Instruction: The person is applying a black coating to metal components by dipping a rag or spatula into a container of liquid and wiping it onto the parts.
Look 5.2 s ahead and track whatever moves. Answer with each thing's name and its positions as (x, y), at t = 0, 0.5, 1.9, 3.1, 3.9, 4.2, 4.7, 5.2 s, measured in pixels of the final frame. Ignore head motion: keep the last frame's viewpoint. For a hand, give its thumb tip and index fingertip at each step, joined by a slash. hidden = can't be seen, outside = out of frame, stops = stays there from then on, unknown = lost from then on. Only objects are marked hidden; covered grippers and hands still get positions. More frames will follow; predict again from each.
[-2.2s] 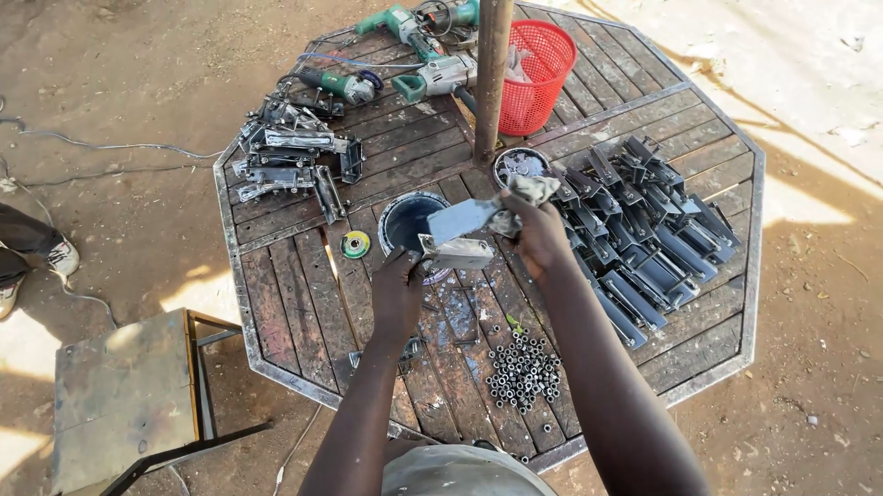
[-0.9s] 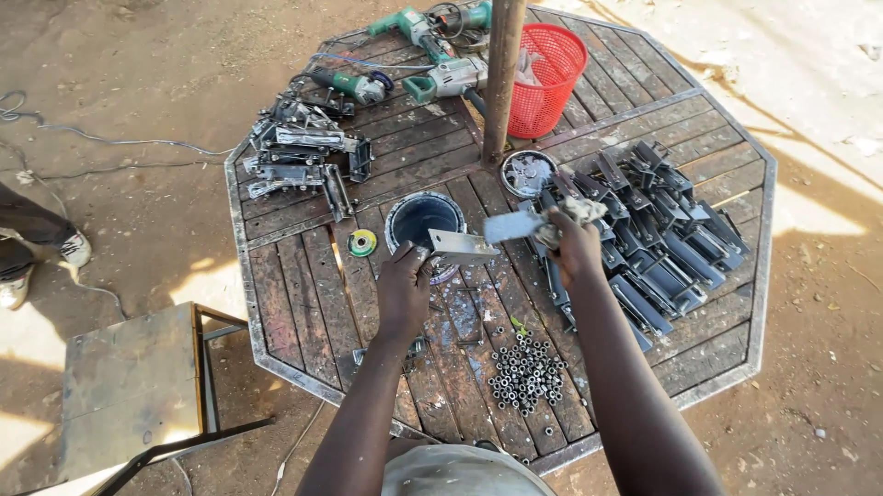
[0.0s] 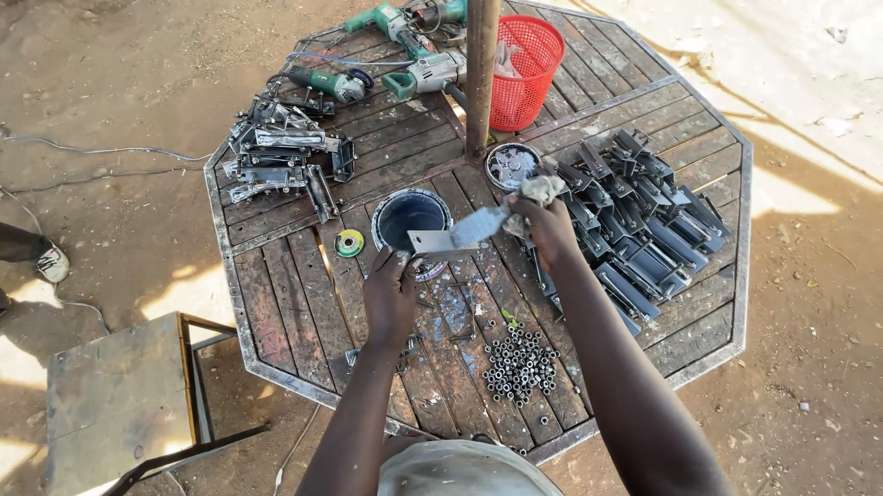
paintbrush with rag-wrapped handle: (509, 211) (502, 215) (545, 235) (454, 304) (449, 305) (447, 304) (467, 229) (408, 218)
long metal bracket with holes: (441, 244) (452, 255) (443, 266) (429, 289) (431, 308) (433, 315) (359, 365) (354, 256)
left hand: (408, 261)/(411, 237) (423, 269)/(428, 256) (400, 278)/(401, 270) (416, 297)/(423, 297) (422, 306)/(424, 294) (425, 308)/(422, 308) (335, 370)/(344, 376) (322, 287)/(330, 285)
right hand: (512, 204)/(514, 198) (491, 215)/(500, 211) (542, 228)/(550, 225) (455, 316)/(445, 291) (451, 311)/(444, 301) (459, 312)/(447, 293) (452, 228)/(457, 228) (409, 225)/(423, 223)

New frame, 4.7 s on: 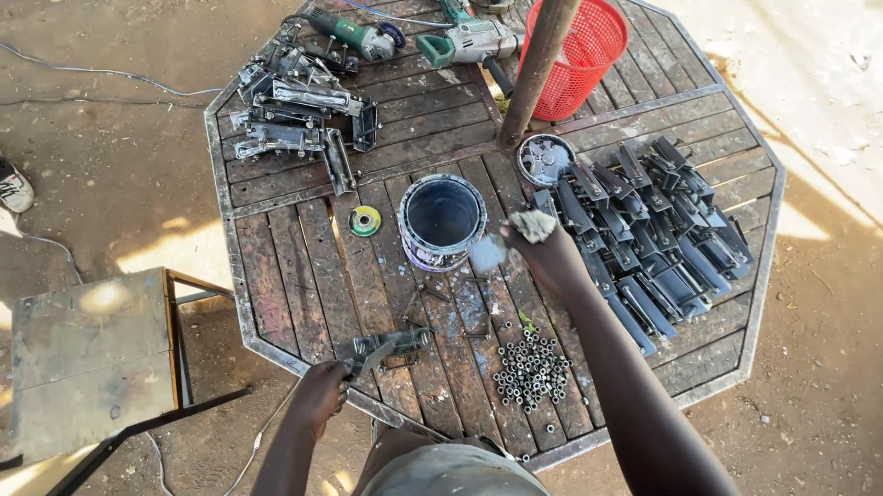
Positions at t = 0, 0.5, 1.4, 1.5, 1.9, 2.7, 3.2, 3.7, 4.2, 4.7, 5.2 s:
paintbrush with rag-wrapped handle: (515, 236) (437, 207) (502, 207) (497, 212) (501, 205) (544, 179) (546, 190) (556, 199) (501, 210) (567, 192) (549, 195)
long metal bracket with holes: (373, 360) (380, 245) (453, 226) (458, 226) (471, 225) (459, 227) (455, 229) (463, 231) (467, 228) (456, 235) (458, 233)
left hand: (348, 363)/(355, 368) (344, 276)/(351, 273) (423, 241)/(427, 251) (431, 241)/(434, 251) (444, 245)/(444, 252) (414, 240)/(415, 253) (415, 241)/(413, 255) (418, 238)/(419, 252) (429, 238)/(431, 253) (408, 242)/(418, 244) (411, 231)/(422, 232)
right hand: (500, 233)/(503, 233) (438, 215)/(452, 213) (508, 191)/(507, 195) (498, 196)/(499, 198) (506, 192)/(503, 193) (550, 164)/(553, 169) (552, 175)/(552, 180) (563, 186)/(561, 189) (509, 193)/(508, 197) (572, 186)/(577, 185) (545, 194)/(549, 186)

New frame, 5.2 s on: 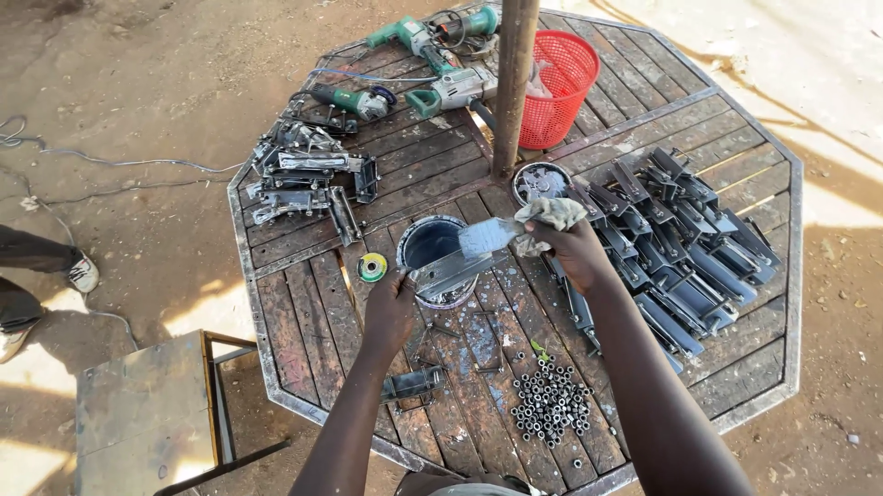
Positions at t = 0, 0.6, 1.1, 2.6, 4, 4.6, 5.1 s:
paintbrush with rag-wrapped handle: (523, 227) (538, 232) (536, 240) (553, 267) (570, 279) (553, 272) (606, 286)
long metal bracket with holes: (450, 271) (464, 276) (470, 283) (472, 298) (470, 316) (470, 306) (460, 307)
left hand: (404, 276)/(417, 275) (410, 275)/(423, 278) (420, 276)/(431, 279) (420, 301)/(433, 291) (422, 319)/(432, 325) (418, 306)/(432, 316) (414, 325)/(425, 321)
right hand: (518, 228)/(523, 219) (538, 222)/(544, 214) (542, 234)/(544, 225) (551, 260)/(561, 250) (569, 273)/(573, 267) (554, 271)/(557, 259) (608, 276)/(609, 275)

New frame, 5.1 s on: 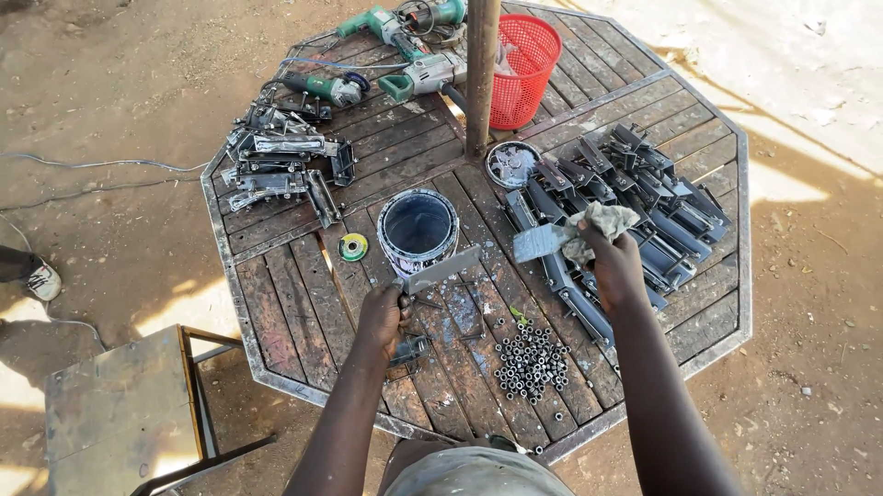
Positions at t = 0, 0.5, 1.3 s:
paintbrush with rag-wrapped handle: (575, 234) (487, 255) (551, 208)
long metal bracket with holes: (441, 271) (455, 261) (445, 246)
left hand: (398, 290)/(408, 287) (428, 300)/(427, 303) (436, 293)/(428, 294)
right hand: (576, 223)/(577, 224) (491, 251)/(498, 241) (558, 211)/(559, 202)

